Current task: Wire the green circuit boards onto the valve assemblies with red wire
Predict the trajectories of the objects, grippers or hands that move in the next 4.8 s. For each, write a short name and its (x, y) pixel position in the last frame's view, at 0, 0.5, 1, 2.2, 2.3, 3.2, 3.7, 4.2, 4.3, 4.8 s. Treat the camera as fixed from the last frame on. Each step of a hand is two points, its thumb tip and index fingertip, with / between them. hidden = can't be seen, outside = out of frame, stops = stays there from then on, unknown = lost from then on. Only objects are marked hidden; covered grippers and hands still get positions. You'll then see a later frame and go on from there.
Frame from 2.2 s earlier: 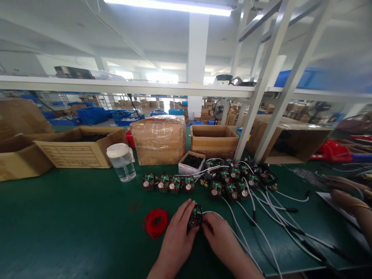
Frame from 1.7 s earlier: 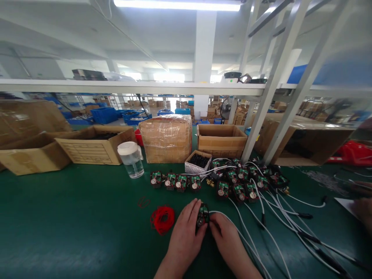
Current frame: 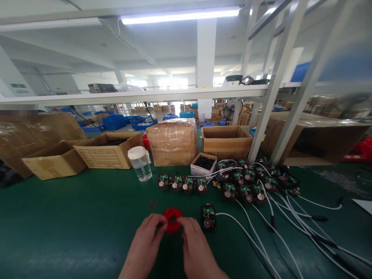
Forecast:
thin red wire loop: (169, 222) (164, 227) (177, 230) (204, 237) (206, 238) (212, 227) (210, 220) (208, 216) stops
left hand: (166, 224)/(167, 229) (159, 230)/(156, 236) (179, 219)/(176, 223) (199, 246)/(206, 238) (201, 245)/(207, 237) (208, 231)/(212, 225) (203, 221)/(206, 220) (201, 214)/(205, 217) (201, 213)/(204, 216) (201, 217)/(205, 221)
right hand: (189, 245)/(175, 224) (182, 240)/(168, 225) (188, 251)/(175, 230) (215, 253)/(206, 241) (214, 247)/(209, 244) (219, 229)/(217, 230) (218, 221)/(217, 222) stops

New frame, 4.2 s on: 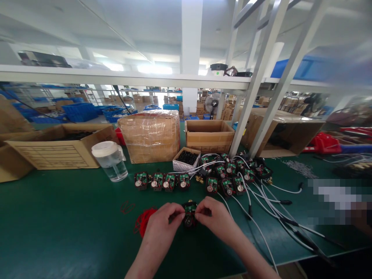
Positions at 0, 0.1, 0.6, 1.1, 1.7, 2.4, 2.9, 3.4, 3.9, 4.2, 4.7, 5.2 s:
thin red wire loop: (189, 215) (190, 215) (190, 216) (190, 212) (190, 207) (191, 206) (189, 205) (189, 204) (189, 203) (189, 203) (190, 204) hidden
left hand: (182, 214)/(186, 217) (182, 213)/(185, 215) (182, 217)/(186, 221) (182, 210)/(186, 214) (182, 207)/(185, 210) (182, 207)/(186, 209) (183, 207)/(185, 207) (183, 207)/(185, 205) (185, 204)/(185, 206) (184, 203)/(185, 207) (184, 205)/(184, 203) (181, 217)/(182, 203)
right hand: (199, 216)/(197, 217) (198, 216)/(197, 217) (199, 218)/(197, 220) (198, 212)/(197, 213) (200, 207)/(197, 209) (200, 207)/(197, 206) (198, 205)/(194, 205) (196, 204)/(194, 205) (193, 203)/(193, 204) (193, 203)/(195, 205) (198, 207)/(195, 204) (201, 220)/(196, 213)

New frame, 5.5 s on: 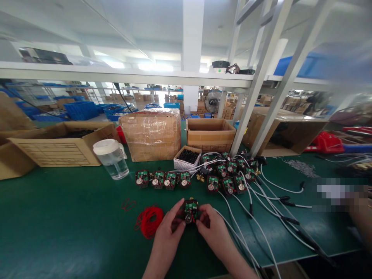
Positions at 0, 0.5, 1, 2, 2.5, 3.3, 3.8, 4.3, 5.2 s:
small black plastic part: hidden hidden hidden hidden (194, 204) (194, 240) (195, 238) (195, 234) (194, 214)
right hand: (200, 222)/(196, 214) (197, 224)/(196, 215) (201, 219)/(197, 215) (182, 156)/(184, 154) (192, 200)/(196, 213) (199, 239)/(198, 255) (199, 238)/(197, 249) (198, 242)/(194, 235) (198, 216)/(194, 217)

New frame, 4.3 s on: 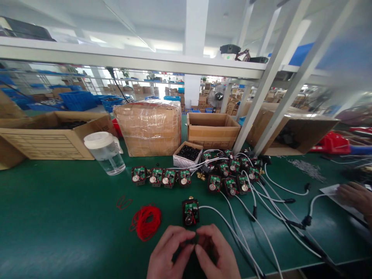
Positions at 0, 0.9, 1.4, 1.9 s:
small black plastic part: (195, 239) (194, 217) (193, 215) hidden
left hand: (191, 245)/(194, 238) (182, 225)/(188, 198) (181, 221)/(191, 200) (180, 220)/(190, 200)
right hand: (198, 248)/(194, 241) (198, 219)/(194, 220) (197, 215)/(196, 218) (210, 212)/(205, 205)

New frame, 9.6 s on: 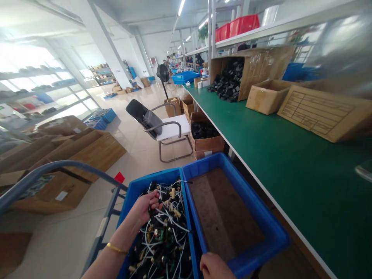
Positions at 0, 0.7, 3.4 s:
bunch of valve assemblies with brass fittings and white cables: (166, 208) (164, 204) (259, 91)
left hand: (158, 191)/(156, 195) (150, 174)/(148, 182) unknown
right hand: (208, 271)/(199, 272) (187, 240)/(184, 223) (306, 103)/(290, 125)

